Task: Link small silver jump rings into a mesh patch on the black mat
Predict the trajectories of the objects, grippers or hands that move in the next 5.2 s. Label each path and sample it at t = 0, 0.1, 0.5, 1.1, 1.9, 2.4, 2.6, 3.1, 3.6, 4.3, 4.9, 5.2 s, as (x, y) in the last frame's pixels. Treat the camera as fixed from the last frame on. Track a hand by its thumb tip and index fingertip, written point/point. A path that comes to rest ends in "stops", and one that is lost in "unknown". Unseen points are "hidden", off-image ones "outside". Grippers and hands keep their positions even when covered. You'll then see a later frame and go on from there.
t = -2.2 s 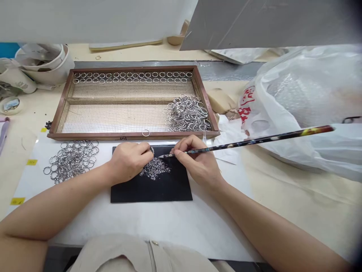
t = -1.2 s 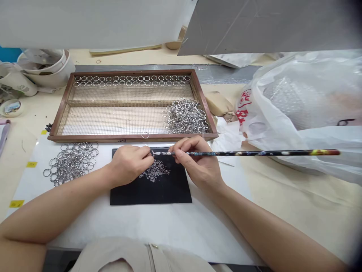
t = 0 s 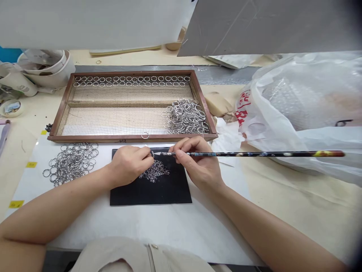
long patterned black picker pencil: (248, 154) (248, 154) (248, 155) (248, 153) (247, 153) (247, 152) (247, 152) (248, 152) (250, 153) (235, 145) (221, 143) (223, 144)
right hand: (177, 150)/(184, 155) (176, 150)/(183, 155) (176, 150)/(184, 155) (176, 150)/(183, 155) (176, 150)/(184, 156) (177, 150)/(184, 156) (176, 150)/(184, 156) (176, 151)/(184, 156) (176, 150)/(184, 156) (178, 146)/(185, 151) stops

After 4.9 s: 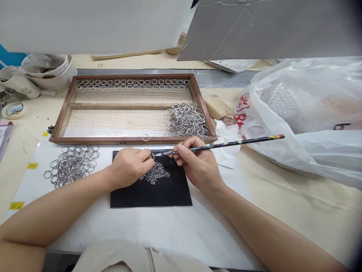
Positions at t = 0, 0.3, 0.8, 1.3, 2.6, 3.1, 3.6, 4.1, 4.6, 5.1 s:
long patterned black picker pencil: (221, 146) (223, 147) (225, 147) (227, 147) (236, 148) (252, 157) (252, 164) (254, 168) stops
right hand: (177, 145)/(183, 152) (176, 147)/(183, 153) (176, 148)/(183, 153) (176, 148)/(182, 153) (173, 155)/(181, 159) (180, 152)/(189, 157) (177, 154)/(186, 158) stops

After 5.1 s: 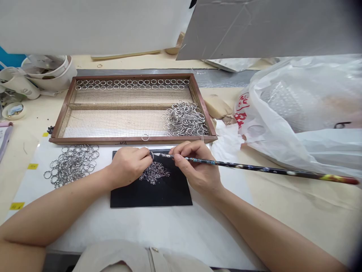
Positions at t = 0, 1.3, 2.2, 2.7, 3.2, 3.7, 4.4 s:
long patterned black picker pencil: (255, 168) (255, 156) (252, 153) (252, 160) stops

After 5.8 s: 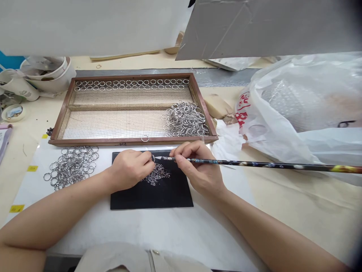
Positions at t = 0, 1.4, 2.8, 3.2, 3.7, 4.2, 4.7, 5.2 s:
long patterned black picker pencil: (258, 165) (242, 152) (256, 176) (256, 176) (256, 175) (258, 154) (251, 152) (258, 168)

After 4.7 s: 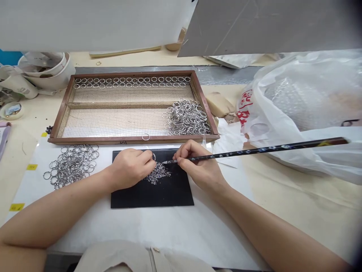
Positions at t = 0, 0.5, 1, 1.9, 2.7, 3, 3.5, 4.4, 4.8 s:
long patterned black picker pencil: (255, 151) (261, 167) (261, 171) (262, 172) (262, 154) (262, 164) (260, 166) (260, 167) (262, 162)

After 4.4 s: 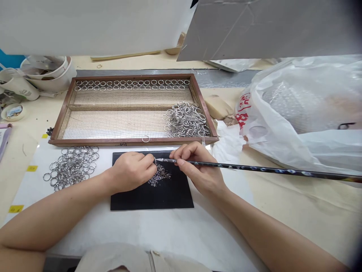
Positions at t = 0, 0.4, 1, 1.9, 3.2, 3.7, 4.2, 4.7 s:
long patterned black picker pencil: (259, 169) (261, 165) (255, 156) (241, 155) (285, 176) (290, 205) (209, 197) (196, 210)
silver metal ring: (154, 161) (154, 161) (154, 161) (155, 162) (153, 159) (151, 156) (150, 146) (155, 159)
left hand: (150, 163)/(148, 168) (150, 163)/(146, 169) (150, 163)/(146, 169) (151, 163)/(147, 169) (148, 162)/(147, 168) (146, 160)/(145, 164) (153, 154)/(149, 152) (156, 160)/(152, 158)
right hand: (178, 159)/(185, 162) (178, 159)/(187, 162) (179, 162)/(185, 164) (178, 154)/(185, 158) (189, 153)/(199, 158) (227, 146)/(229, 150) (175, 149)/(173, 152) (156, 162)/(160, 161)

